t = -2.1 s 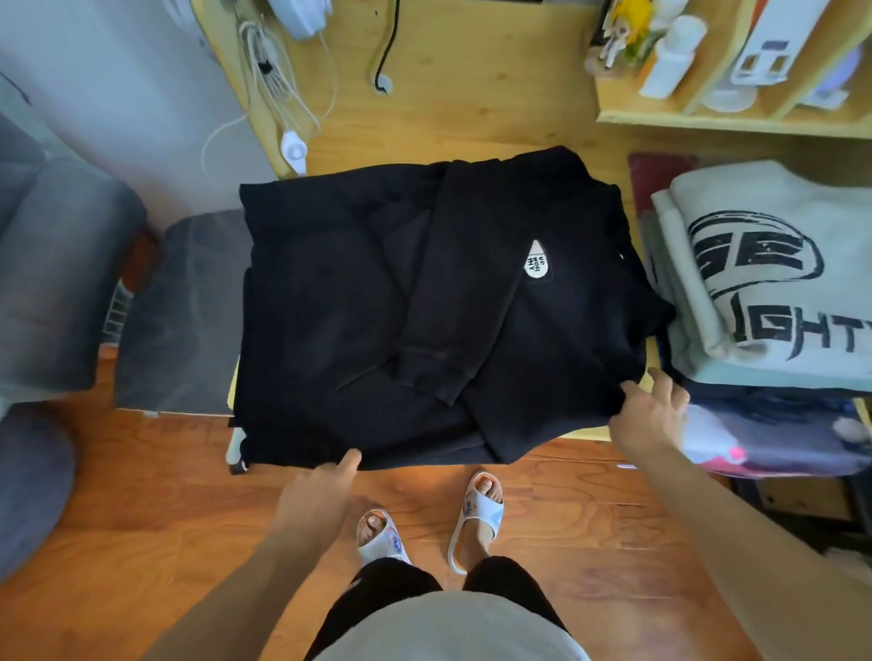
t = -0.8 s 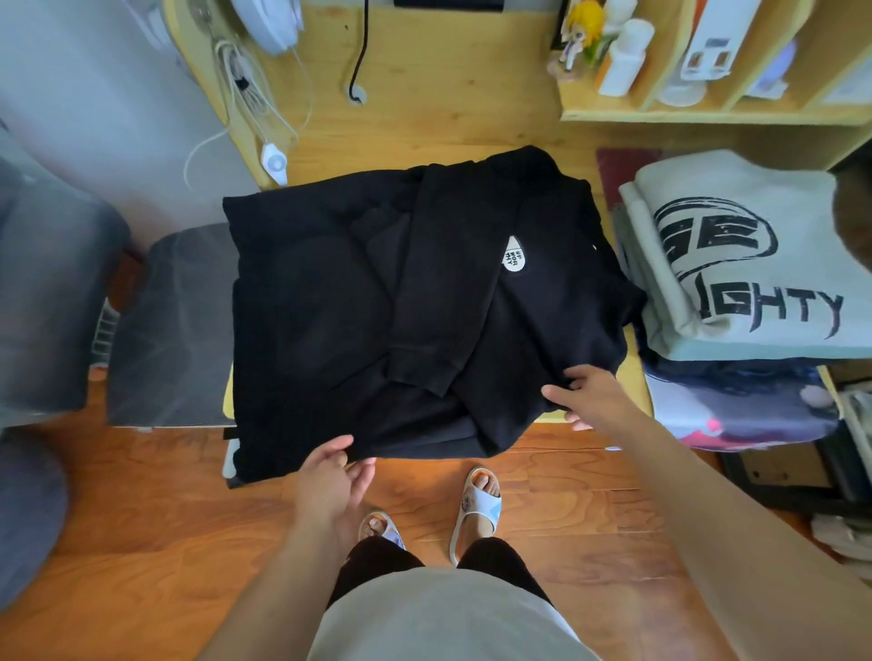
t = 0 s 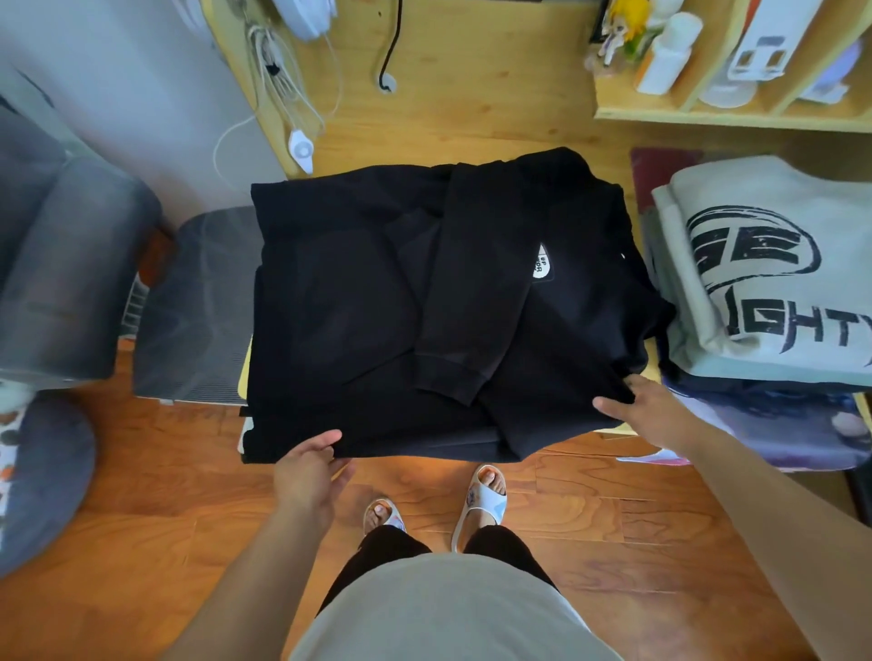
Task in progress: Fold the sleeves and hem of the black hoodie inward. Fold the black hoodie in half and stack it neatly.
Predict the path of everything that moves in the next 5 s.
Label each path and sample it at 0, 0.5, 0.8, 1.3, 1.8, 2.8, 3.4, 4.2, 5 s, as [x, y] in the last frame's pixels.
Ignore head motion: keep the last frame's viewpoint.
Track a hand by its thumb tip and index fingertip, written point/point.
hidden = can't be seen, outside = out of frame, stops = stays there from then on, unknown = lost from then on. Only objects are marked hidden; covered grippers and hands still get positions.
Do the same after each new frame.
black hoodie: [450, 308] [452, 301] [446, 306] [430, 322] [415, 350] [459, 290] [464, 283] [466, 279] [454, 265]
left hand: [329, 457]/[332, 435] [335, 476]/[328, 479] [332, 460]/[333, 457] [295, 452]/[295, 449] [225, 439]/[221, 430] [410, 302]/[396, 276] [404, 221]/[395, 214] [409, 225]/[414, 191] [526, 235]/[521, 201]
right hand: [592, 401]/[605, 393] [598, 400]/[612, 419] [563, 402]/[551, 414] [562, 419]/[558, 417] [601, 440]/[622, 429] [531, 260]/[545, 246] [558, 207]/[562, 198] [564, 243]/[569, 237] [546, 256]/[565, 234]

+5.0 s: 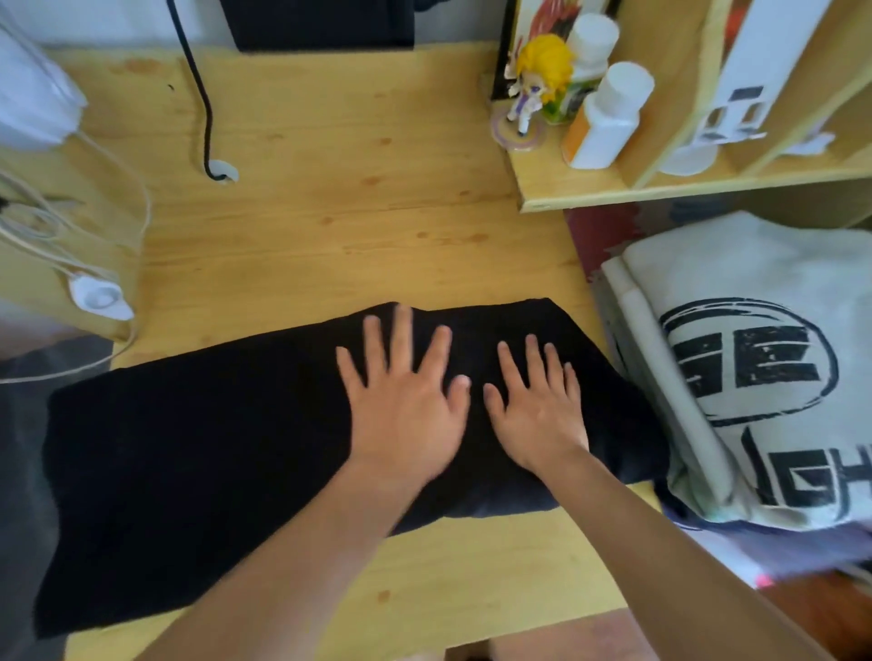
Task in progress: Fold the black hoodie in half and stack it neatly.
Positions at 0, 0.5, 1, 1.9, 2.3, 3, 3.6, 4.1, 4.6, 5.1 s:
black hoodie: [368, 429] [364, 487] [366, 499] [351, 511] [341, 525] [452, 541] [488, 502] [487, 485] [516, 501] [513, 492]
left hand: [459, 378]/[443, 325] [467, 482]/[440, 421] [417, 400]/[391, 351] [76, 543]/[82, 536] outside/[10, 566] [360, 555]/[313, 456] [612, 548]/[593, 491] [392, 597]/[350, 569] [380, 588]/[367, 518] [511, 488]/[480, 422]
right hand: [490, 383]/[507, 340] [485, 445]/[505, 387] [457, 413]/[486, 363] [340, 495]/[378, 441] [304, 444]/[330, 388] [491, 541]/[505, 475] [545, 466]/[554, 466] [587, 428]/[570, 420] [621, 468]/[606, 456] [519, 462]/[518, 402]

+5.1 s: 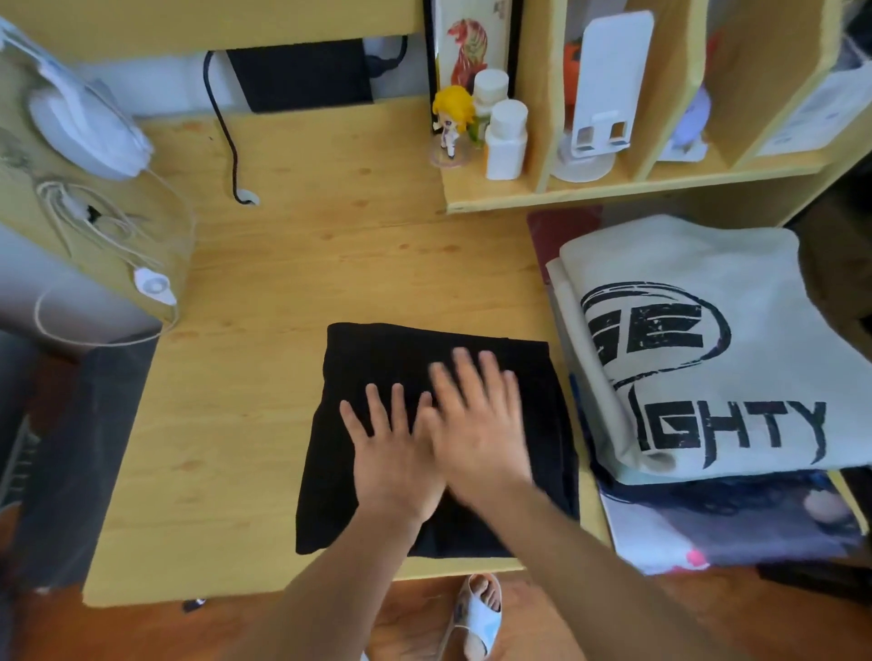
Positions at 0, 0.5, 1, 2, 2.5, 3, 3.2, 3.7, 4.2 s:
black hoodie: [439, 439] [405, 443] [377, 469] [389, 650] outside [780, 341] [782, 337] [755, 346] [733, 348]
left hand: [444, 441]/[421, 385] [339, 449]/[348, 409] [407, 508]/[398, 465] [325, 647]/[327, 630] outside [706, 333]/[641, 283] [789, 336]/[761, 277] [788, 304]/[734, 267] [713, 298]/[680, 243]
right hand: [437, 407]/[444, 363] [473, 469]/[497, 424] [412, 431]/[426, 384] [469, 604]/[482, 575] outside [871, 334]/[847, 331] outside [762, 300]/[762, 264] [751, 308]/[754, 270]

